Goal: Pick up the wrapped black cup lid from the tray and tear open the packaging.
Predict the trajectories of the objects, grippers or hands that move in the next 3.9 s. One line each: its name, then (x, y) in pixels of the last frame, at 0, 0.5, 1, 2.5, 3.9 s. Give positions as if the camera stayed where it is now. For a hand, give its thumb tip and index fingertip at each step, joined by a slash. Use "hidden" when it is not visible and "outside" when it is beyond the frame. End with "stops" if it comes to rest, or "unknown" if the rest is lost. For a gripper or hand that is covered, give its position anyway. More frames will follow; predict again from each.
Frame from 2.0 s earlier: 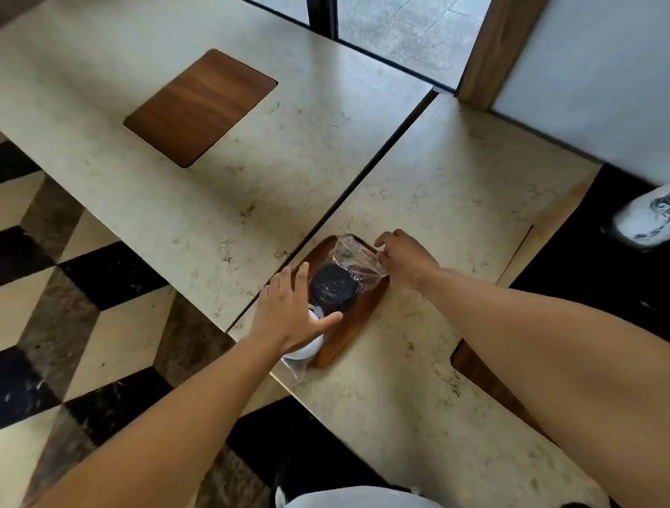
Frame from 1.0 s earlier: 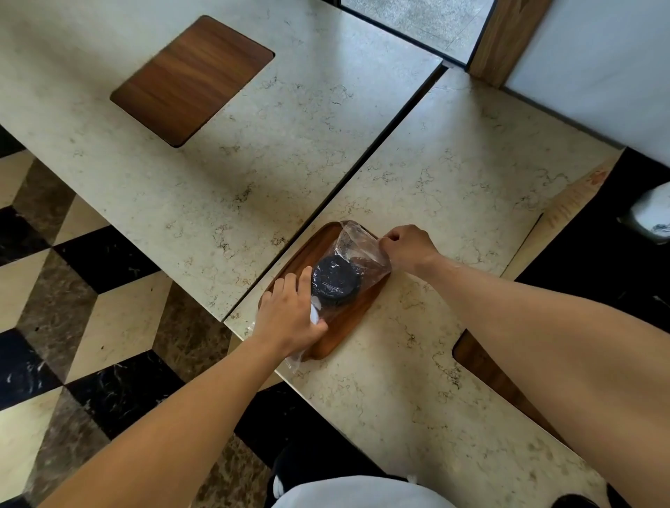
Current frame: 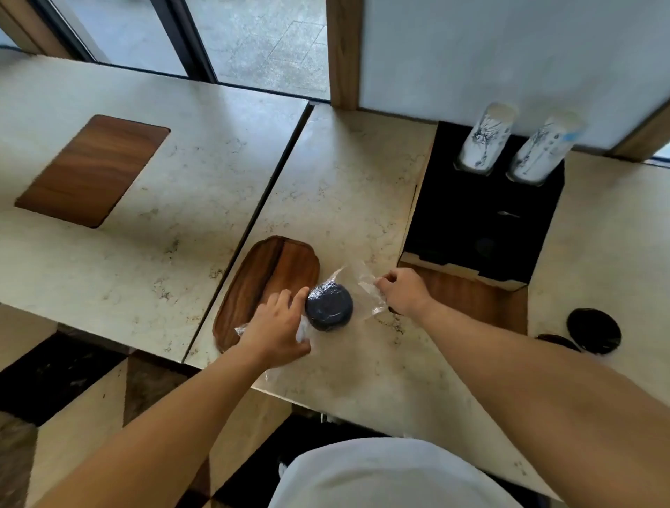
clear plastic bag: (322, 309) (371, 338) (381, 348) (375, 352) (383, 355)
black cup lid: (329, 307) (379, 339) (388, 350) (397, 356) (394, 357)
white cup lid: (293, 335) hidden hidden (328, 348) (328, 348)
left hand: (313, 341)/(305, 285) (351, 366)/(363, 310) (357, 374)/(373, 319) (417, 372)/(405, 325) (417, 386)/(403, 326)
right hand: (376, 279)/(378, 289) (438, 337)/(434, 348) (449, 360)/(449, 371) (434, 360)/(438, 364) (457, 353)/(448, 347)

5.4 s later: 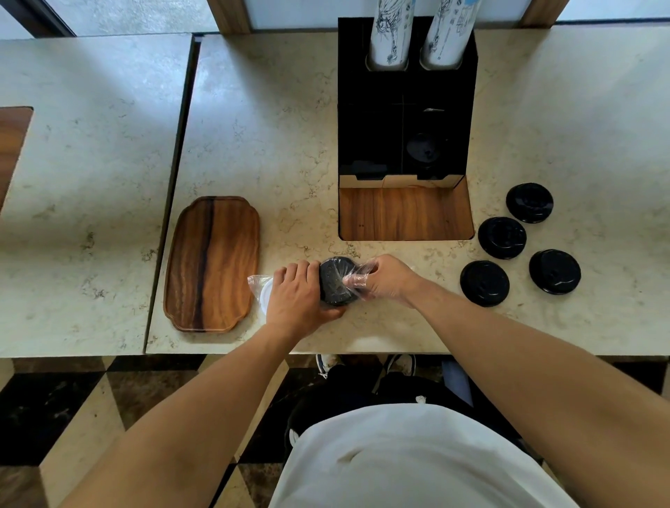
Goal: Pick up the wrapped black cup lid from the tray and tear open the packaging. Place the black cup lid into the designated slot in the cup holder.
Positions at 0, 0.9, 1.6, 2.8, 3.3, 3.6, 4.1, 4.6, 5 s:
clear plastic bag: (314, 288) (327, 281) (332, 279) (333, 272) (333, 270) (335, 264) (344, 248) (342, 240) (342, 239)
black cup lid: (338, 282) (364, 273) (377, 265) (382, 261) (389, 259) (415, 233) (439, 153) (434, 130) (428, 135)
white cup lid: (272, 299) (274, 298) (273, 297) (275, 292) (273, 284) (273, 279) (281, 262) (281, 255) (281, 253)
left hand: (346, 308)/(315, 266) (338, 296)/(325, 267) (339, 294)/(326, 265) (335, 284)/(317, 263) (335, 279)/(318, 262) (333, 270)/(315, 255) (339, 256)/(320, 243) stops
right hand: (342, 283)/(350, 286) (367, 273)/(372, 259) (380, 251)/(384, 245) (386, 267)/(394, 257) (397, 256)/(404, 245) (422, 231)/(428, 227) (448, 154)/(447, 169) (443, 132)/(453, 150) (442, 134)/(450, 151)

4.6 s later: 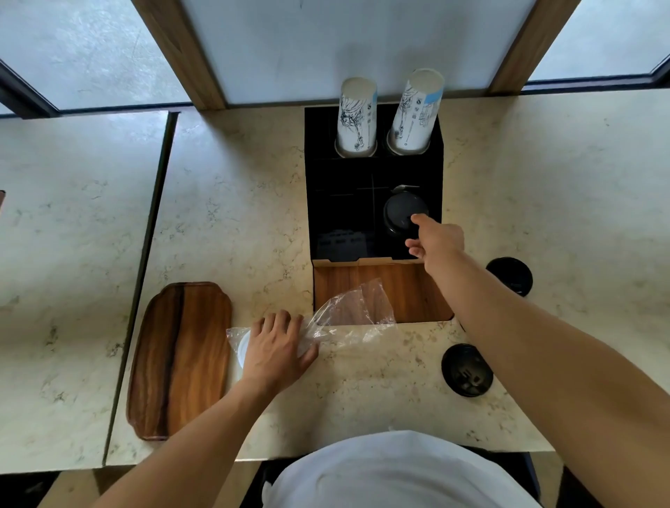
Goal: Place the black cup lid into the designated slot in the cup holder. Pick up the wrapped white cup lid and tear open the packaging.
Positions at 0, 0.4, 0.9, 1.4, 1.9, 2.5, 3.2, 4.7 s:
clear plastic bag: (317, 325) (317, 325) (315, 324) (315, 324) (315, 325) (317, 326) (300, 338) (334, 342)
white cup lid: (251, 349) (251, 348) (250, 348) (250, 349) (250, 349) (251, 349) (270, 350) (297, 355)
left hand: (316, 342)/(296, 323) (317, 342)/(295, 324) (317, 341)/(295, 323) (317, 342)/(296, 323) (316, 342)/(295, 324) (317, 341)/(295, 320) (297, 361)/(263, 318) (314, 384)/(281, 332)
right hand: (415, 214)/(427, 227) (413, 216)/(424, 229) (411, 217)/(418, 229) (414, 222)/(424, 233) (413, 216)/(423, 229) (386, 288)/(377, 293) (335, 336)/(313, 334) (313, 344)/(307, 343)

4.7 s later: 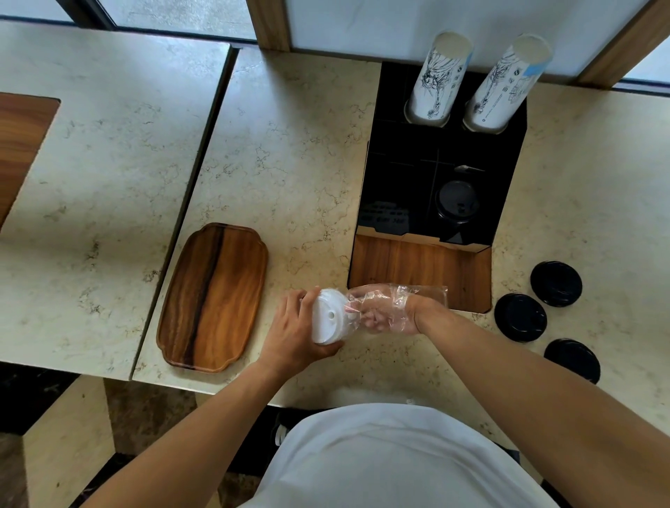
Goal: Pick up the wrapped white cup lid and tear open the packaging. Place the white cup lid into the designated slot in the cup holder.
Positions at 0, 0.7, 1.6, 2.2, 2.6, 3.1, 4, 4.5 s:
clear plastic bag: (368, 311) (371, 309) (359, 312) (343, 319) (321, 307) (310, 298) (285, 297) (285, 297)
white cup lid: (328, 316) (340, 317) (359, 317) (384, 295) (386, 267) (388, 272) (385, 282) (394, 260)
left hand: (339, 347)/(315, 291) (329, 341)/(306, 304) (338, 321)/(323, 320) (317, 333)/(309, 329) (287, 340)/(282, 341) (304, 338)/(317, 312) (370, 283)/(357, 282) (377, 255)/(368, 254)
right hand: (347, 309)/(340, 306) (360, 306)/(351, 301) (370, 312)/(364, 305) (395, 286)/(396, 285) (400, 263)/(403, 276) (401, 271)/(403, 282) (397, 282)/(397, 290) (405, 264)/(415, 265)

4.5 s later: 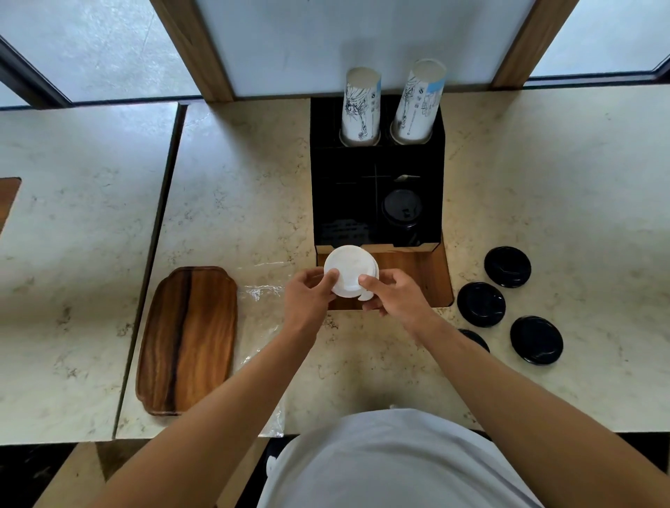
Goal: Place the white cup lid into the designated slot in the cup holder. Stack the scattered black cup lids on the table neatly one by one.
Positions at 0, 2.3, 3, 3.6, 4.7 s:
white cup lid: (351, 271) (342, 217) stops
black cup lid: (471, 345) (471, 345) (471, 345) (471, 345) (448, 346)
right hand: (359, 274)/(373, 272) (364, 222)/(362, 226) (397, 247)/(393, 247) (496, 337)/(493, 329) (471, 343)/(472, 335)

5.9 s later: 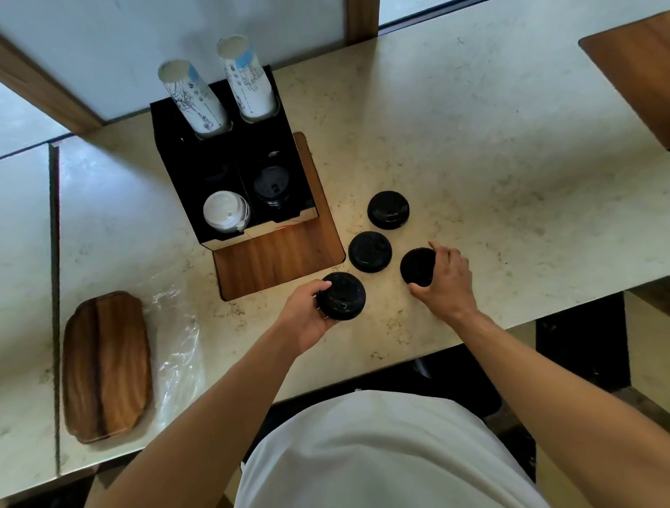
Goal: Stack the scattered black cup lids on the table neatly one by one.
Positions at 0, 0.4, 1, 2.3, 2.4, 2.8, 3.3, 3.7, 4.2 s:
black cup lid: (340, 295) (335, 294) (303, 297) (304, 289) (305, 288) (301, 293) (296, 298) stops
black cup lid: (421, 267) (390, 269) (306, 293) (305, 287) (307, 286) (303, 290) (297, 295) (295, 297) (301, 298)
black cup lid: (370, 251) (370, 251) (370, 251) (364, 268) (363, 274) (345, 290) (344, 291) (326, 274) (302, 295)
left hand: (334, 287)/(333, 283) (321, 279)/(329, 280) (300, 289)/(307, 284) (304, 292)/(298, 280) (306, 293)/(298, 280) (301, 297)/(293, 285) (289, 293)/(288, 288) (279, 294)/(285, 291) (277, 295)/(294, 290)
right hand: (409, 285)/(435, 244) (372, 293)/(396, 241) (301, 320)/(302, 256) (342, 273)/(379, 248) (343, 275)/(379, 253) (370, 268)/(366, 266) (360, 309)/(330, 272) (319, 299)/(332, 247) (298, 319)/(300, 268)

